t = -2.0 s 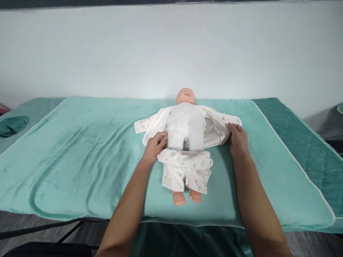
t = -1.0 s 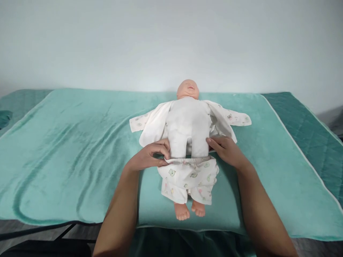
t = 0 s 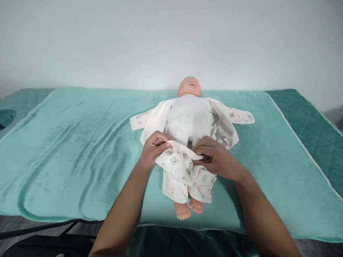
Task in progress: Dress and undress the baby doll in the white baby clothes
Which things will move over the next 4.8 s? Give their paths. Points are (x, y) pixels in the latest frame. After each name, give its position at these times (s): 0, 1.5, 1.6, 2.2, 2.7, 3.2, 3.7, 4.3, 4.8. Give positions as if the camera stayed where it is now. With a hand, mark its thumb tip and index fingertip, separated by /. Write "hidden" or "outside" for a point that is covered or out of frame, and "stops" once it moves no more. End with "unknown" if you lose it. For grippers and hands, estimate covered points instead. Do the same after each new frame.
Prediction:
white patterned baby pants: (186, 170) (189, 157) (189, 156) (190, 155) (190, 153) (191, 153) (190, 154) (190, 155) (190, 157)
left hand: (172, 144)/(167, 143) (170, 139)/(170, 135) (169, 141)/(169, 137) (170, 126)/(168, 120) (172, 126)/(174, 119) (173, 126)/(175, 120) (169, 124)/(170, 120) (171, 124)/(172, 122) (176, 128)/(171, 128)
right hand: (193, 162)/(200, 161) (210, 134)/(212, 133) (210, 134)/(211, 129) (209, 131)/(208, 130) (205, 128)/(205, 120) (206, 128)/(206, 120) (209, 129)/(210, 122) (208, 125)/(210, 123) (200, 134)/(206, 131)

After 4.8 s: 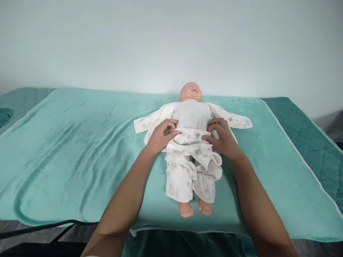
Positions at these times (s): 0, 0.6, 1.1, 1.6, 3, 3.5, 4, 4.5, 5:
white patterned baby pants: (192, 160) (193, 159) (193, 151) (193, 151) (192, 144) stops
left hand: (180, 132)/(175, 131) (180, 132)/(175, 133) (176, 115)/(173, 118) (179, 116)/(176, 119) (179, 103)/(181, 102) (176, 114)/(181, 106) (174, 124)/(177, 116) (170, 131)/(172, 131) (176, 137)/(178, 133)
right hand: (203, 137)/(208, 134) (204, 127)/(208, 131) (203, 115)/(207, 119) (202, 112)/(207, 117) (201, 104)/(201, 105) (204, 117)/(201, 108) (211, 124)/(206, 121) unknown

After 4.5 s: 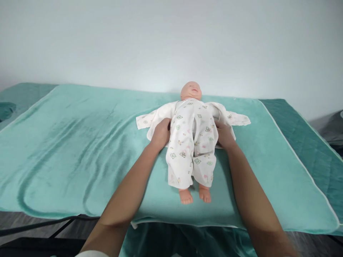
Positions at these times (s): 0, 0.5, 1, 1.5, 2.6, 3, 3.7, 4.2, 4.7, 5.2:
white patterned baby pants: (192, 141) (192, 143) (194, 143) (195, 144) (195, 145) (200, 156) (198, 153) (196, 150) (197, 153) (198, 153)
left hand: (172, 128)/(173, 127) (178, 133)/(179, 130) (178, 137)/(180, 131) (176, 136)/(175, 141) (175, 188)/(179, 180) (185, 209)/(190, 214) (177, 202)/(180, 203) (180, 200)/(177, 198) (171, 207)/(176, 208) (202, 208)/(205, 198)

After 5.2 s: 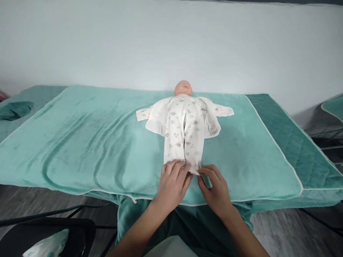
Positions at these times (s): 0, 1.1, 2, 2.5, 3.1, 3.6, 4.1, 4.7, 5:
left hand: (187, 175)/(190, 167) (171, 101)/(173, 100) (175, 95)/(173, 99) (173, 95)/(171, 98) (168, 105)/(174, 102) (167, 118)/(170, 114) (171, 118)/(171, 112) (171, 119)/(176, 112) (171, 119)/(175, 114)
right hand: (200, 175)/(197, 173) (195, 99)/(196, 100) (186, 96)/(189, 100) (187, 95)/(190, 98) (195, 104)/(195, 104) (196, 110)/(195, 114) stops

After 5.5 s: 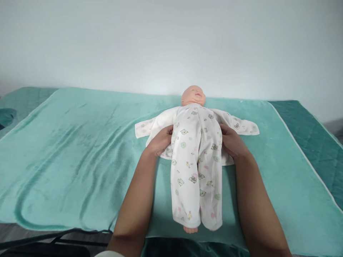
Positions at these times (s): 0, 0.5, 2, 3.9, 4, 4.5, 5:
left hand: (182, 139)/(186, 130) (185, 136)/(186, 126) (188, 137)/(187, 122) unknown

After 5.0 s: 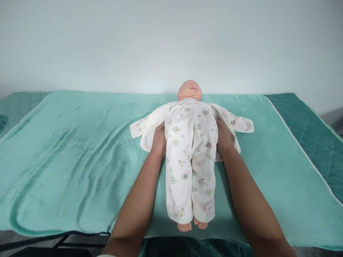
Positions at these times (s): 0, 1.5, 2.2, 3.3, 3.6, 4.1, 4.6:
white patterned baby pants: (191, 156) (190, 155) (190, 155) (193, 167) (191, 158) (195, 152) (194, 154)
left hand: (175, 124)/(178, 124) (167, 121)/(172, 118) (169, 162)/(176, 158) (161, 208)/(165, 208) (171, 165)/(176, 157) (186, 156)/(187, 147) (188, 157)/(187, 147)
right hand: (207, 120)/(201, 119) (211, 123)/(205, 116) (213, 160)/(208, 145) (217, 239)/(214, 242) (221, 169)/(214, 161) (207, 161)/(201, 154) (205, 165)/(201, 161)

